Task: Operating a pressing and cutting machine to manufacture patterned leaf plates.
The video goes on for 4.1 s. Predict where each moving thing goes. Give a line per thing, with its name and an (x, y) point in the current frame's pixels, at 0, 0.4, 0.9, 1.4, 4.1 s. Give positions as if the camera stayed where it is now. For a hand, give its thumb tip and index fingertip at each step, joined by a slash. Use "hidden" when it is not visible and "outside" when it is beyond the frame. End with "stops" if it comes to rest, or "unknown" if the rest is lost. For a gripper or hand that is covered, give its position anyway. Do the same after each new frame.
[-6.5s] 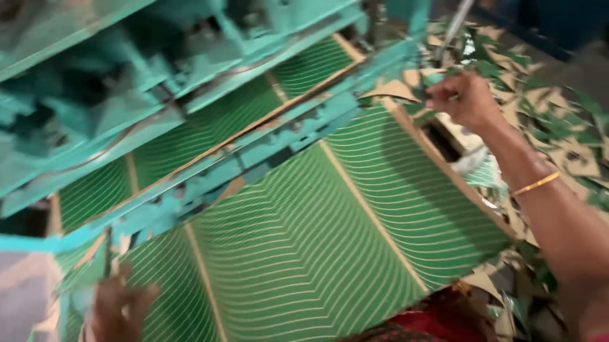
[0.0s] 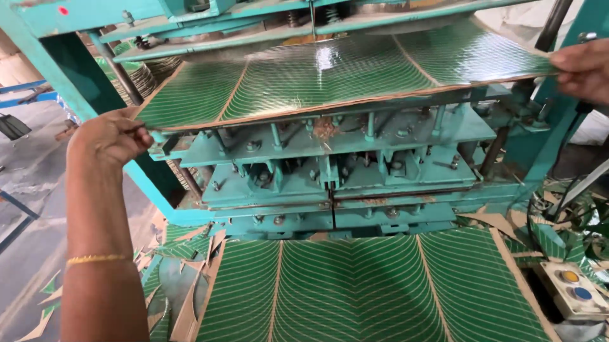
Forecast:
green leaf-patterned sheet: (338, 78) (333, 74) (327, 74) (326, 67) hidden
left hand: (138, 119)/(147, 110) (160, 103)/(154, 101) (148, 115)/(143, 110) (169, 119)/(138, 104) (340, 266)/(320, 233)
right hand: (580, 52)/(567, 63) (523, 62)/(534, 59) (522, 66)/(532, 66) (510, 102)/(519, 70) (557, 295)/(578, 284)

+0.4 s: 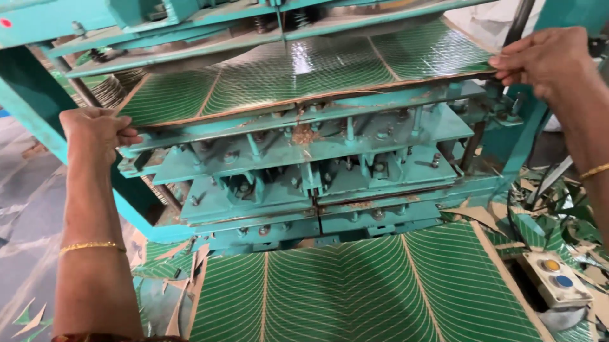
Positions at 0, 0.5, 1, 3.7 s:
left hand: (127, 115)/(120, 113) (114, 129)/(109, 124) (136, 133)/(100, 120) (329, 271)/(307, 238)
right hand: (495, 57)/(505, 53) (495, 61)/(504, 61) (485, 98)/(492, 65) (541, 281)/(559, 268)

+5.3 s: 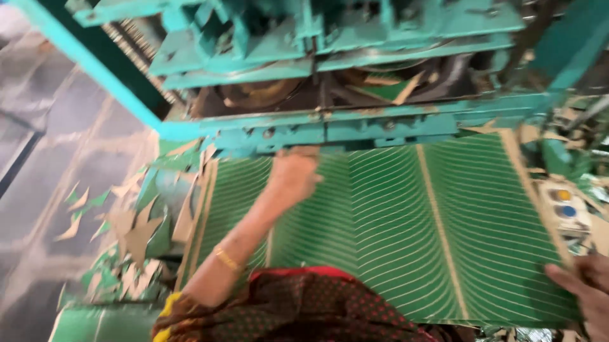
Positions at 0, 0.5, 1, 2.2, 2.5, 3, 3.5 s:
green leaf-patterned sheet: (366, 228) (390, 221) (378, 224) (353, 104) (348, 97) stops
left hand: (315, 182)/(311, 168) (218, 229)/(205, 222) (201, 243)/(192, 226) (199, 134)/(197, 125) (206, 122)/(204, 116) (202, 122)/(200, 118) (210, 160)/(193, 139)

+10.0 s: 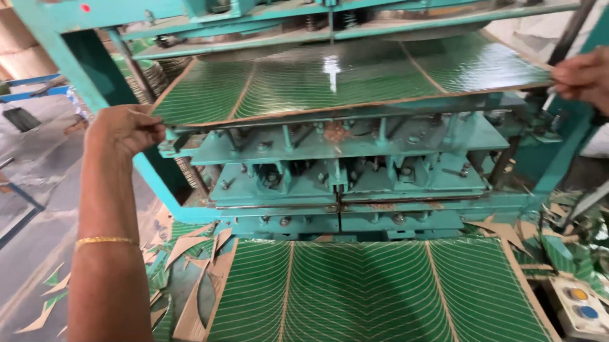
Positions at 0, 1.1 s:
left hand: (156, 115)/(161, 110) (172, 121)/(165, 107)
right hand: (565, 73)/(567, 72) (534, 92)/(533, 85)

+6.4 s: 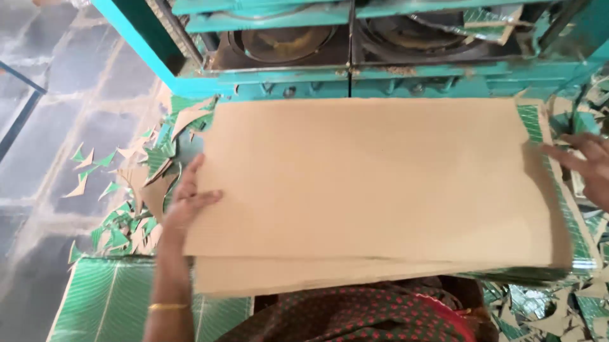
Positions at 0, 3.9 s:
green leaf-patterned sheet with brown back: (371, 181) (404, 142)
left hand: (208, 186)/(202, 158) (225, 212)/(216, 196)

